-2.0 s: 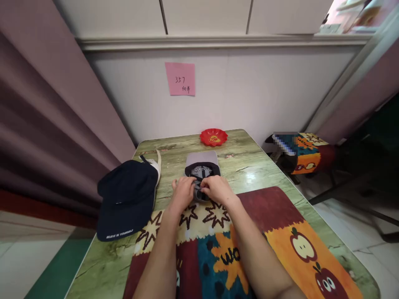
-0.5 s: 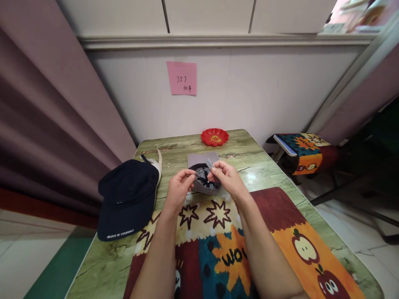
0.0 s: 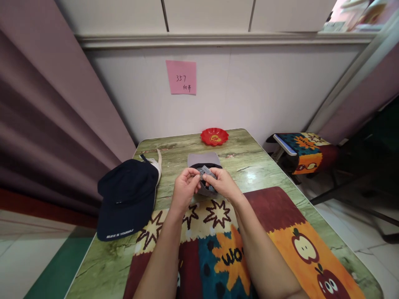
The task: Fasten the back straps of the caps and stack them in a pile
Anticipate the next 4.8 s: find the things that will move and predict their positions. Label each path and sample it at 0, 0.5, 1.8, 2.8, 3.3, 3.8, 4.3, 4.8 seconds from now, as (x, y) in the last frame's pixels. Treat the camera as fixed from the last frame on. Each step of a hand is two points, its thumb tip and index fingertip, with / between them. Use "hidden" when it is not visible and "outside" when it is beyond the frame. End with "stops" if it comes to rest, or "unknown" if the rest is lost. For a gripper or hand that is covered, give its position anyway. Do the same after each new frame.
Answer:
right hand: (203, 177)/(207, 183) (203, 172)/(205, 179) (202, 172)/(204, 178) (200, 173)/(201, 177) (200, 174)/(197, 171) (202, 175)/(193, 171) (206, 170)/(203, 172) (206, 167)/(205, 167)

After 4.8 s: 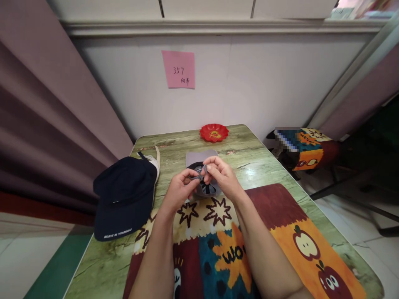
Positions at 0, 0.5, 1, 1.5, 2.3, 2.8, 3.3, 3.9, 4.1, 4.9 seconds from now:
left hand: (203, 179)/(199, 178) (201, 179)/(197, 178) (202, 179)/(197, 179) (202, 179)/(197, 179) (196, 176)/(194, 176) (199, 176)/(196, 180) (192, 177)/(187, 181) (192, 176)/(189, 172) (199, 176)/(199, 178) (198, 181)/(197, 183)
right hand: (206, 165)/(205, 164) (201, 172)/(203, 174) (204, 175)/(203, 176) (203, 177)/(201, 175) (199, 182)/(192, 175) (200, 179)/(195, 173) (198, 180)/(197, 173) (199, 180)/(196, 174) (201, 180)/(194, 172) (205, 176)/(203, 180)

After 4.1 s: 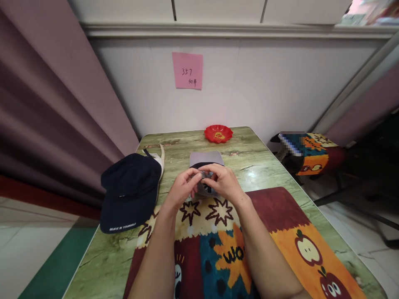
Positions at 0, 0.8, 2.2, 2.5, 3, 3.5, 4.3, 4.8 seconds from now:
gray baseball cap: (206, 174) (206, 174) (203, 172) (206, 186) (206, 181) (205, 181) (209, 178) (209, 178)
left hand: (203, 174)/(203, 177) (203, 180)/(201, 181) (181, 163)/(186, 160) (188, 165)/(187, 161) (188, 166)/(184, 156) (188, 166)/(175, 151) (204, 179)/(201, 168) (206, 181)/(202, 176)
right hand: (206, 179)/(199, 171) (209, 175)/(207, 179) (225, 163)/(220, 163) (218, 166)/(215, 156) (221, 163)/(216, 158) (218, 164)/(217, 160) (214, 173)/(214, 163) (210, 177)/(211, 176)

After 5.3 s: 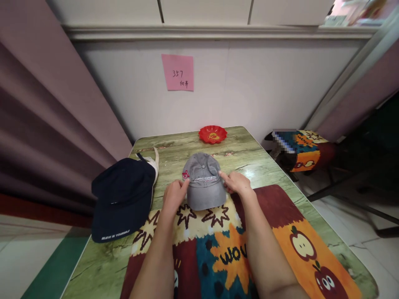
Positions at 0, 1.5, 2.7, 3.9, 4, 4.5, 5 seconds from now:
gray baseball cap: (204, 181) (204, 176) (257, 161) stops
navy baseball cap: (122, 199) (122, 199) (122, 199) (123, 196) (124, 196) (119, 195) (195, 197)
right hand: (221, 171)/(227, 188) (218, 174)/(217, 169) (270, 171)/(280, 166) (256, 159)/(255, 154) (254, 159)/(253, 154) (237, 154)/(236, 152) (216, 155)/(206, 162)

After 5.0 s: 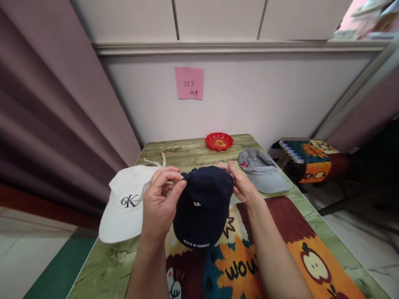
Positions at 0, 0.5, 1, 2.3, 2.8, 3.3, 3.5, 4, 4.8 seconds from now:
navy baseball cap: (203, 204) (213, 169) (209, 179) (210, 185) stops
left hand: (183, 181)/(181, 182) (193, 176)/(190, 177) (192, 190)/(192, 192) (200, 181)/(199, 181) (200, 179)/(197, 180) (196, 177)/(194, 179) (194, 177)/(191, 179) (196, 178)/(193, 180) (200, 180)/(197, 182)
right hand: (225, 164)/(214, 170) (225, 170)/(243, 141) (222, 182)/(221, 176) (215, 171)/(217, 174) (202, 178)/(207, 183) (210, 171)/(205, 174) (215, 170)/(210, 174) (207, 177)/(207, 183) (206, 181)/(208, 189)

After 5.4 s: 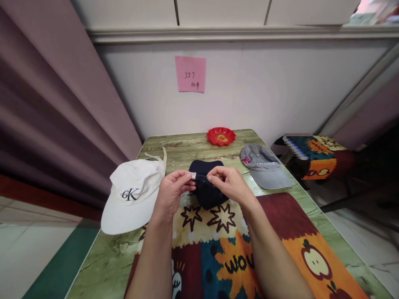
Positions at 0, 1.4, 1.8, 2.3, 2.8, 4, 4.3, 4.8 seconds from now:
left hand: (194, 175)/(191, 176) (203, 185)/(200, 188) (204, 182)/(201, 187) (192, 178)/(188, 181) (196, 180)/(194, 183) (197, 183)/(195, 186) (194, 184)/(191, 187) (188, 177)/(188, 177)
right hand: (210, 178)/(209, 182) (207, 177)/(208, 184) (207, 179)/(209, 187) (212, 180)/(211, 184) (204, 185)/(205, 187) (211, 176)/(211, 187) (214, 184)/(215, 187) (224, 196)/(220, 189)

